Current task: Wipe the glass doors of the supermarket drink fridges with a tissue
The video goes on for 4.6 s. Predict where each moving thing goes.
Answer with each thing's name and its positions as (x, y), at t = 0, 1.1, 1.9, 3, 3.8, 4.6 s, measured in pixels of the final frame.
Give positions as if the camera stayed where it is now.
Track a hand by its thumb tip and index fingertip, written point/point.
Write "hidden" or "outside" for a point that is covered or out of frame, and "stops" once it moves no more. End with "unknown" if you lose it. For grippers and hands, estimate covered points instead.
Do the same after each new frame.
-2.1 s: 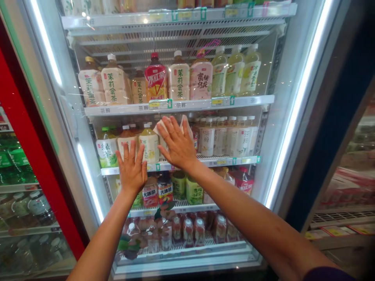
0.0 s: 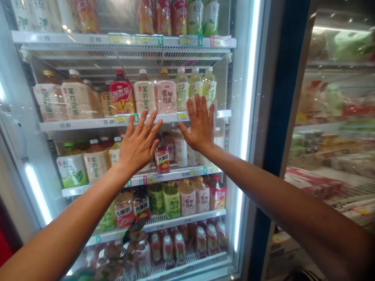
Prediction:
white tissue: (200, 117) (112, 132) (142, 156) (109, 168) (119, 168) (167, 160)
left hand: (157, 141)/(162, 120) (88, 148)/(81, 124) (159, 168)/(147, 145) (127, 181)/(119, 165) (138, 181)/(131, 164) (178, 176)/(180, 160)
right hand: (178, 127)/(188, 102) (92, 145)/(86, 120) (162, 183)/(156, 156) (169, 182)/(176, 166) (170, 182)/(176, 167) (193, 179)/(196, 165)

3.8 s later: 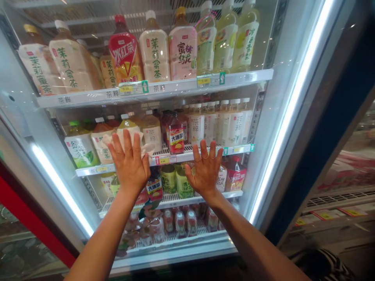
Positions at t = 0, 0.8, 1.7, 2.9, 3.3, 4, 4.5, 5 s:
white tissue: (127, 148) (183, 138) (194, 136) (134, 184) (131, 172) (129, 166) (106, 152) (137, 153)
left hand: (150, 162)/(142, 144) (195, 157)/(200, 137) (205, 155)/(214, 134) (149, 186)/(146, 173) (147, 177)/(141, 163) (145, 175)/(137, 160) (132, 163)/(118, 146) (154, 166)/(145, 149)
right hand: (186, 164)/(195, 146) (214, 160)/(222, 144) (221, 163)/(229, 149) (208, 167)/(214, 153) (209, 167)/(214, 153) (181, 168)/(185, 153) (181, 168)/(185, 153) (185, 167)/(186, 153)

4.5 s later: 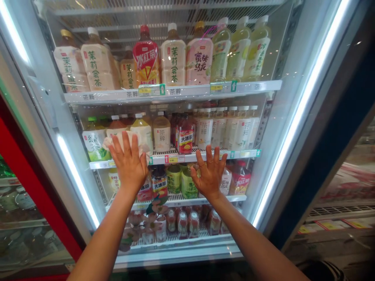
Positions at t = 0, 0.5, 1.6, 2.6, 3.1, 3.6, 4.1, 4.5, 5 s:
white tissue: (124, 145) (152, 148) (197, 143) (161, 153) (137, 169) (118, 173) (107, 167) (107, 148) (138, 139)
left hand: (146, 158)/(136, 140) (166, 162)/(161, 145) (207, 161)/(214, 142) (177, 167)/(174, 149) (152, 175)/(144, 159) (136, 179)/(126, 165) (128, 175)/(115, 160) (129, 158)/(116, 140) (158, 152)/(150, 133)
right hand: (191, 166)/(197, 151) (195, 165)/(199, 151) (226, 164)/(236, 149) (228, 166)/(236, 151) (226, 168)/(234, 153) (183, 167)/(187, 152) stops

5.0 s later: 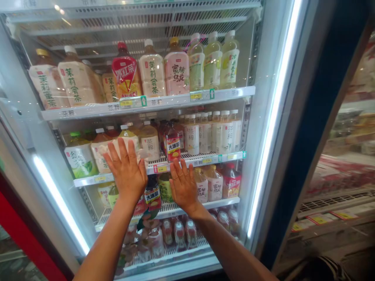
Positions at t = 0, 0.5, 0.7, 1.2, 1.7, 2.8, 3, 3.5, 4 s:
white tissue: (121, 153) (152, 152) (183, 189) (213, 180) (212, 154) (111, 145) (124, 185) (95, 174) (127, 161)
left hand: (144, 165)/(132, 147) (169, 167)/(164, 149) (193, 191)/(199, 176) (217, 187)/(229, 172) (221, 171)/(231, 154) (136, 160)/(127, 141) (135, 186)/(132, 170) (111, 174)/(102, 157) (142, 168)/(138, 150)
right hand: (172, 178)/(172, 164) (188, 174)/(191, 159) (222, 162)/(233, 145) (237, 156)/(248, 140) (239, 156)/(251, 140) (173, 143)/(177, 122) stops

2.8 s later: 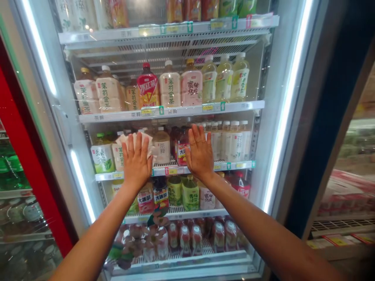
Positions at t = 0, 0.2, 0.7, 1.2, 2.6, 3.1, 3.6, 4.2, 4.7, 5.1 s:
white tissue: (135, 146) (142, 181) (120, 169) (146, 161) (231, 144) (235, 151) (195, 146) (114, 134) (92, 134) (124, 132)
left hand: (153, 161)/(148, 143) (150, 183)/(150, 169) (131, 171)/(127, 156) (157, 168)/(157, 151) (240, 152)/(250, 133) (235, 159)/(250, 144) (196, 158)/(206, 142) (133, 151)/(131, 132) (113, 146)/(103, 127) (146, 147)/(141, 128)
right hand: (186, 148)/(193, 130) (187, 149)/(192, 132) (187, 149)/(191, 132) (189, 149)/(192, 132) (253, 139)/(271, 119) (257, 139)/(275, 120) (252, 140)/(265, 120) (180, 155)/(174, 139) stops

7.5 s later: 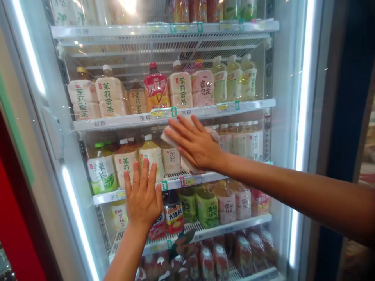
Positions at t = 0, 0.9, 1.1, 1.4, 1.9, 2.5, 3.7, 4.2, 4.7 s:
white tissue: (190, 145) (258, 169) (278, 153) (303, 162) (302, 165) (215, 146) (204, 139) (289, 125) (307, 146)
left hand: (158, 184)/(155, 165) (177, 185)/(179, 165) (205, 187)/(209, 167) (214, 186)/(220, 167) (214, 186)/(219, 167) (168, 193)/(170, 172) (162, 197)/(159, 177) (212, 177)/(221, 155) (229, 172)/(242, 151)
right hand: (180, 154)/(167, 137) (244, 170)/(252, 152) (258, 153)/(272, 132) (283, 158)/(298, 139) (274, 159)/(292, 140) (201, 163)/(205, 141) (191, 158)/(187, 138) (259, 137)/(275, 113) (279, 147)/(296, 125)

